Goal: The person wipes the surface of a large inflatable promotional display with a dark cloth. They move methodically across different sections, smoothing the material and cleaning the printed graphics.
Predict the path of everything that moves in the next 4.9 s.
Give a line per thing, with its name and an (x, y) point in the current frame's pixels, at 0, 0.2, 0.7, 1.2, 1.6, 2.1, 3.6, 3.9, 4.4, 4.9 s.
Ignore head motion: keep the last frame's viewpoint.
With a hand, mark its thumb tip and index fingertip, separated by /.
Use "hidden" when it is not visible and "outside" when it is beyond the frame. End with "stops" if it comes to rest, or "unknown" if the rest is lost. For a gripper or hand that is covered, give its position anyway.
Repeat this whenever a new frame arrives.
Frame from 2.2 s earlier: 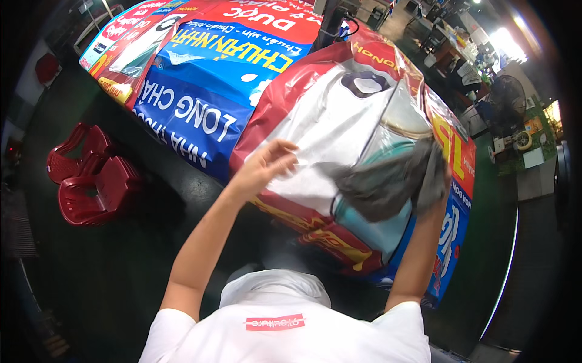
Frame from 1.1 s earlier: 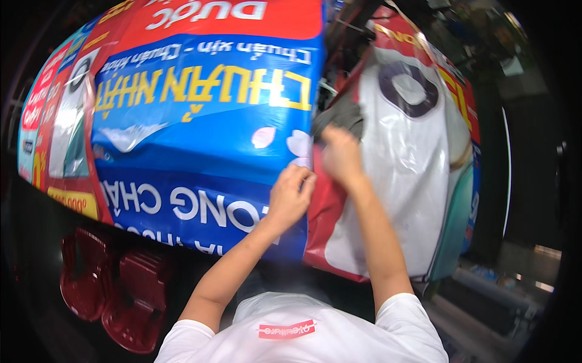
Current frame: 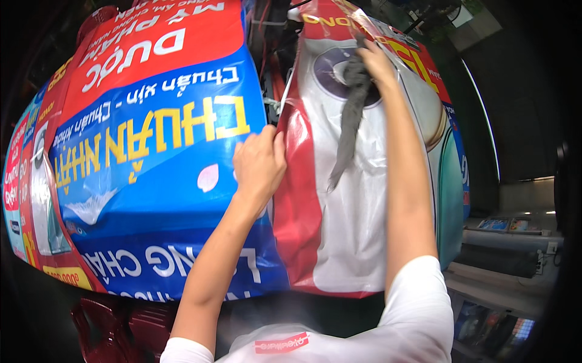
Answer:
dark grey cloth: (356, 91) (326, 72) (398, 197) (478, 255) (481, 190) (441, 153) (450, 159) (448, 114) (454, 146) (466, 186)
left hand: (279, 137)/(273, 138) (272, 137)/(266, 139) (243, 147)/(233, 134) (443, 268)/(454, 260) (445, 209)/(441, 190) (442, 218)/(440, 208) (434, 170)/(427, 172) (426, 178)/(418, 178) (416, 174)/(406, 174) (425, 157)/(414, 159)
right hand: (358, 48)/(359, 41) (294, 76)/(300, 62) (414, 189)/(402, 179) (489, 249)/(488, 243) (487, 186)/(486, 171) (449, 136)/(445, 136) (449, 172)/(446, 166) (442, 117)/(441, 111) (451, 152)/(452, 142) (467, 191)/(467, 185)

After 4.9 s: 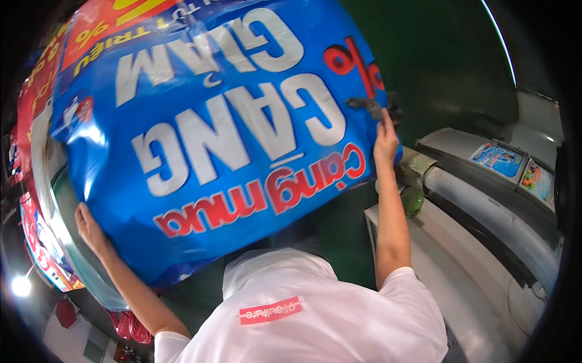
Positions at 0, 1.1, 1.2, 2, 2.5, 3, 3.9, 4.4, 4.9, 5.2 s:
dark grey cloth: (375, 109) (355, 136) (370, 129) (325, 178) (65, 193) (87, 264) (90, 253) (55, 187) (50, 211) (87, 250)
left hand: (81, 204)/(87, 201) (102, 234)/(100, 232) (106, 235)/(101, 232) (145, 291)/(136, 289) (108, 281)/(90, 276) (86, 280)/(82, 273) (76, 249)/(78, 245) (76, 250)/(80, 248) (67, 246)/(71, 240) (66, 246)/(70, 239)
right hand: (380, 121)/(381, 107) (354, 152)/(351, 142) (367, 144)/(366, 134) (325, 167)/(319, 148) (74, 200)/(65, 191) (74, 263)/(70, 247) (95, 261)/(94, 260) (66, 202)/(62, 192) (43, 210)/(42, 201) (97, 265)/(91, 258)

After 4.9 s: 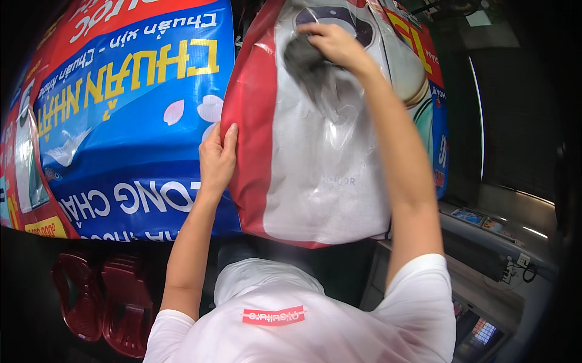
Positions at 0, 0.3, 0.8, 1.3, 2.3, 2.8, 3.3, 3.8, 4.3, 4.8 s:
dark grey cloth: (307, 60) (291, 159) (292, 146) outside outside outside (257, 86) (319, 146) (343, 32) (333, 179)
left hand: (232, 125)/(235, 124) (229, 123)/(234, 122) (225, 123)/(229, 125) (238, 105)/(234, 114) (235, 71)/(229, 76) (225, 71)/(225, 70) (219, 70)/(220, 72) (332, 137)/(331, 125) (352, 54)/(337, 37) (323, 203)/(334, 188)
right hand: (308, 44)/(292, 33) (297, 191)/(282, 176) (292, 156)/(277, 144) outside outside outside (297, 135)/(281, 126) (389, 145)/(387, 127) (368, 176)/(376, 146) (375, 173)/(380, 145)

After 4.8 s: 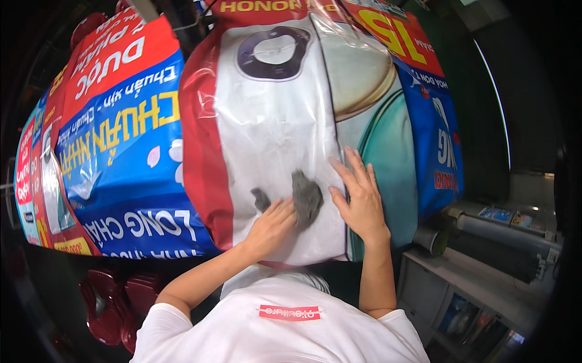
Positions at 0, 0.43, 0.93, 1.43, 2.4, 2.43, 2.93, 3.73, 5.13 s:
dark grey cloth: (298, 200) (217, 101) (273, 161) (281, 166) (295, 232) (294, 241) (311, 259) (265, 196) (236, 254)
left hand: (290, 225)/(298, 209) (251, 85)/(247, 72) (257, 143)/(253, 128) (267, 141)/(264, 128) (300, 216)/(306, 200) (299, 217)/(305, 203) (330, 266)/(335, 255) (270, 205)/(272, 192) (248, 260)/(238, 245)
right hand: (334, 190)/(334, 159) (338, 185)/(338, 157) (336, 187)/(338, 159) (339, 230)/(346, 209) (361, 228)/(360, 216) (364, 227)/(362, 214) (371, 224)/(367, 216) (362, 216)/(357, 209) (334, 273)/(340, 260)

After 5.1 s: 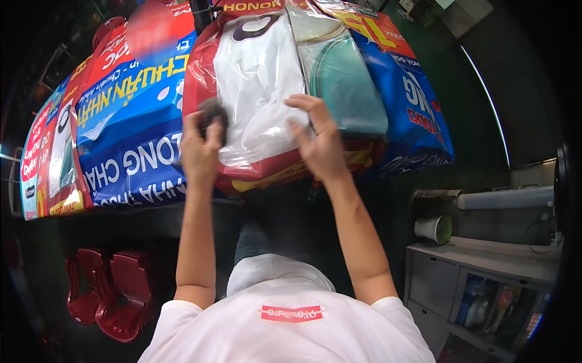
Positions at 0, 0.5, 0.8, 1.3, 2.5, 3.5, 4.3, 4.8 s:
dark grey cloth: (212, 120) (338, 100) (296, 15) (349, 102) (343, 56) (348, 64) (326, 137) (227, 41)
left hand: (220, 121)/(215, 116) (328, 153)/(344, 143) (328, 158)/(343, 146) (331, 157)/(344, 150) (326, 142)/(322, 102) (325, 140)/(315, 98) (220, 112)/(204, 103) (192, 120)/(198, 123)
right hand: (295, 120)/(295, 98) (335, 113)/(326, 91) (285, 22)/(286, 13) (357, 117)/(341, 101) (348, 53)/(347, 41) (349, 77)/(341, 66) (336, 127)/(326, 112) (225, 40)/(226, 35)

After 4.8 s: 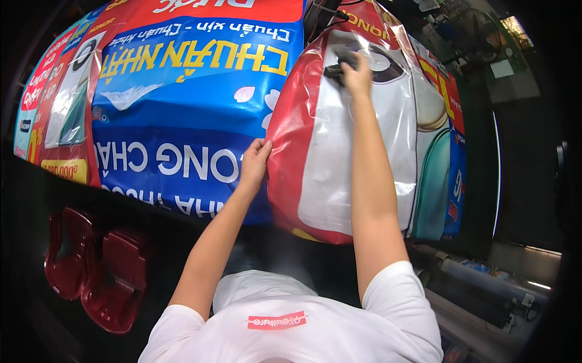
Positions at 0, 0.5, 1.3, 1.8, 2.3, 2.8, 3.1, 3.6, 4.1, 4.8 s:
dark grey cloth: (343, 65) (332, 228) (343, 239) (380, 191) (395, 123) (376, 85) (351, 104) (390, 144) (346, 172) (350, 41)
left hand: (269, 141)/(274, 146) (269, 145)/(276, 148) (268, 149)/(276, 151) (263, 146)/(269, 152) (261, 141)/(267, 146) (265, 145)/(270, 149) (266, 146)/(269, 153) (263, 140)/(268, 144) (264, 140)/(265, 145) (265, 166)/(264, 170)
right hand: (343, 65)/(344, 56) (341, 223)/(342, 207) (363, 225)/(346, 209) (380, 213)/(374, 196) (405, 148)/(395, 132) (388, 92)/(380, 75) (350, 134)/(340, 120) (400, 156)/(394, 136) (353, 160)/(344, 140) (336, 48)/(337, 37)

